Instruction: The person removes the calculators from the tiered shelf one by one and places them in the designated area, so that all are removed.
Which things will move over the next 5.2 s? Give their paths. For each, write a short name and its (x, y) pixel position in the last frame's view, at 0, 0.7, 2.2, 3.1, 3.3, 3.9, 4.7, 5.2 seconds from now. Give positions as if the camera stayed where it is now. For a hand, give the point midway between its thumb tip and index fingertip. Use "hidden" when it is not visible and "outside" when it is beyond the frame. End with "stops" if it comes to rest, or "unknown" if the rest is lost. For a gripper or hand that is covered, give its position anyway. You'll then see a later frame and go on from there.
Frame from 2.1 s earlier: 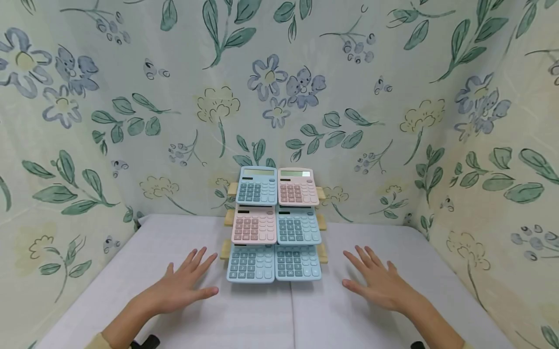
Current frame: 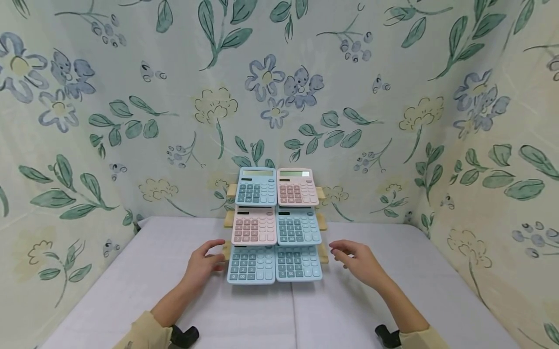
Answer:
right hand: (335, 250) (334, 248) (332, 208) (325, 199) (323, 198) (322, 196) stops

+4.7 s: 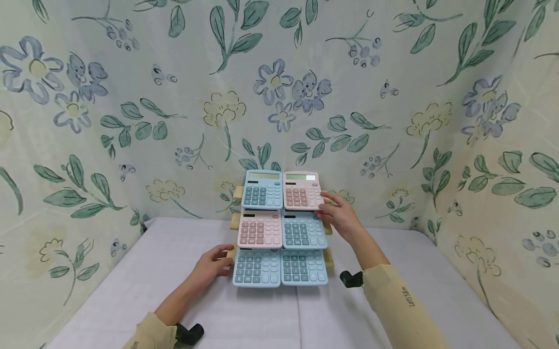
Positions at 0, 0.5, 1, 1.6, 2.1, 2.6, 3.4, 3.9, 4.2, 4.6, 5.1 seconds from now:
pink calculator: (303, 191) (303, 191) (303, 191) (304, 192) (306, 192) (311, 193) (324, 196) (336, 198) (347, 203) (359, 207) (373, 213)
right hand: (325, 199) (324, 199) (324, 200) (326, 200) (329, 201) (334, 202) (349, 206) (361, 209) (372, 213) (385, 219) (398, 224)

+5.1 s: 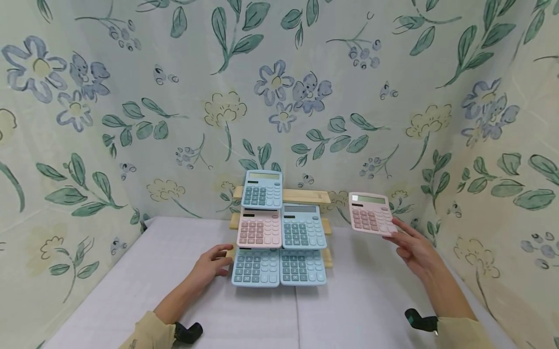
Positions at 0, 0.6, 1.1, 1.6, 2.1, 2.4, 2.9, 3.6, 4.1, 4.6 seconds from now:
pink calculator: (372, 213) (380, 224) (385, 233) (386, 239) (390, 241) (391, 240) (394, 240) (400, 240) stops
right hand: (397, 225) (405, 234) (408, 241) (409, 247) (416, 251) (418, 251) (423, 253) (433, 253) (435, 257) (440, 259)

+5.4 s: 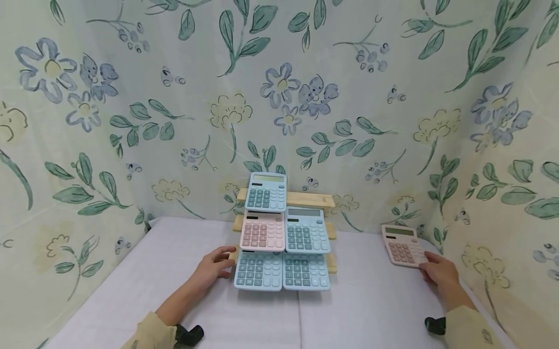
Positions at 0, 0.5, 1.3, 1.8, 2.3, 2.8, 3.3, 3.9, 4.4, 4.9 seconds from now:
right hand: (433, 260) (429, 259) (426, 257) (428, 255) (418, 244) (395, 233) (379, 227) (357, 220) (334, 215) (315, 210)

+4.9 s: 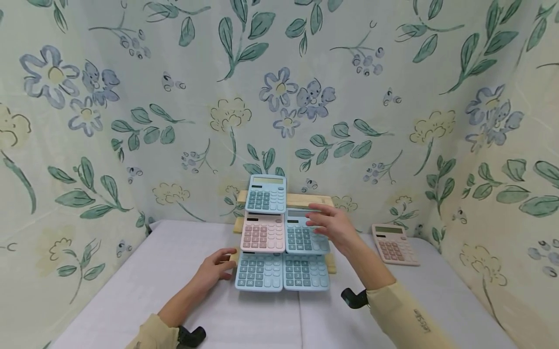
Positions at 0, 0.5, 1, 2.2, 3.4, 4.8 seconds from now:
right hand: (314, 211) (299, 210) (293, 208) (286, 206) stops

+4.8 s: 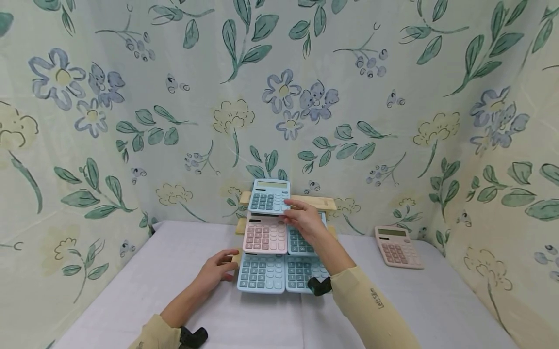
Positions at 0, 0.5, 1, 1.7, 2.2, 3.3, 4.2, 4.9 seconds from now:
light blue calculator: (270, 197) (273, 197) (283, 195) (304, 194) (321, 194) (354, 207) (364, 226) (362, 238)
right hand: (288, 207) (292, 206) (304, 205) (326, 206) (344, 206) (377, 219) (386, 237) (383, 248)

